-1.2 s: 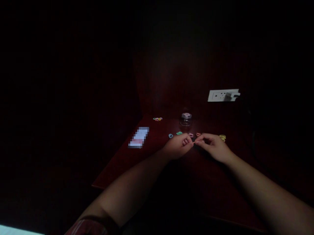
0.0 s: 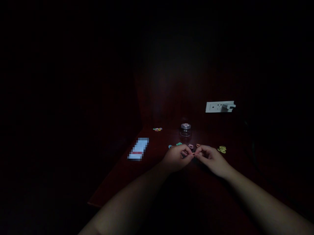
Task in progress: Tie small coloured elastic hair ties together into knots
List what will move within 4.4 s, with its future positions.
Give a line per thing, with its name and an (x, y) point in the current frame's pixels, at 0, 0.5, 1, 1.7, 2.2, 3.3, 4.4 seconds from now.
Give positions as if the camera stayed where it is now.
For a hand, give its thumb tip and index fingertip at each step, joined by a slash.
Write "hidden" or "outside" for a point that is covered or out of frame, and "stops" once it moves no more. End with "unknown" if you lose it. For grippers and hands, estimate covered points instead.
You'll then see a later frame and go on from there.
right hand: (194, 154)/(196, 157) (194, 157)/(196, 159) (196, 152)/(198, 156) (193, 158)/(195, 159) (192, 159)/(194, 160) (194, 156)/(191, 152) (195, 153)/(194, 154)

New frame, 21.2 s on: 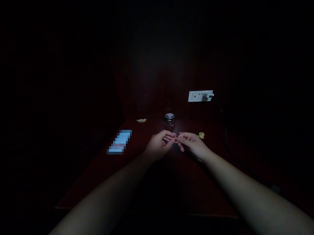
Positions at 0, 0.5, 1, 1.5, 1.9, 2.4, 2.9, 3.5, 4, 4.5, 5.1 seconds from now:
orange hair tie: (176, 140) (176, 139) (176, 138) (175, 138) (181, 133) (184, 131) (182, 132) stops
left hand: (174, 141)/(175, 137) (175, 140)/(176, 137) (175, 138)/(175, 135) (175, 137)/(174, 135) (176, 140)/(175, 137) (183, 164)/(183, 164) (184, 166)/(182, 166) (183, 166)/(181, 165) (157, 132)/(157, 133) (143, 124)/(140, 123) (143, 121)/(141, 122)
right hand: (177, 138)/(178, 143) (176, 139)/(179, 140) (178, 140)/(176, 139) (178, 139)/(176, 139) (185, 132)/(185, 135) (186, 131)/(187, 132) (183, 131)/(183, 133) unknown

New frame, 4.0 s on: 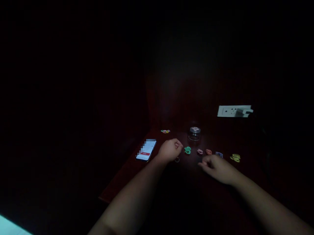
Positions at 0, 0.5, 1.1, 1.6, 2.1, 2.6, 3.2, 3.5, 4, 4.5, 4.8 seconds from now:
yellow hair tie: (167, 133) (167, 133) (167, 133) (168, 133) (194, 145) (201, 161) (199, 164) (199, 162) (200, 160) stops
left hand: (182, 146)/(181, 146) (166, 134)/(164, 133) (167, 131)/(165, 132) (170, 132)/(168, 133) (194, 144)/(192, 143) (202, 163)/(199, 160) (199, 166)/(200, 164) (199, 168)/(202, 161) (201, 163)/(200, 158) stops
right hand: (199, 163)/(206, 169) (199, 172)/(204, 178) (198, 172)/(201, 178) (198, 172)/(200, 177) (196, 171)/(197, 169) (199, 166)/(201, 166) (200, 165)/(201, 167) (200, 163)/(203, 167) (200, 164)/(201, 160) (202, 160)/(202, 159) (203, 161)/(202, 159)

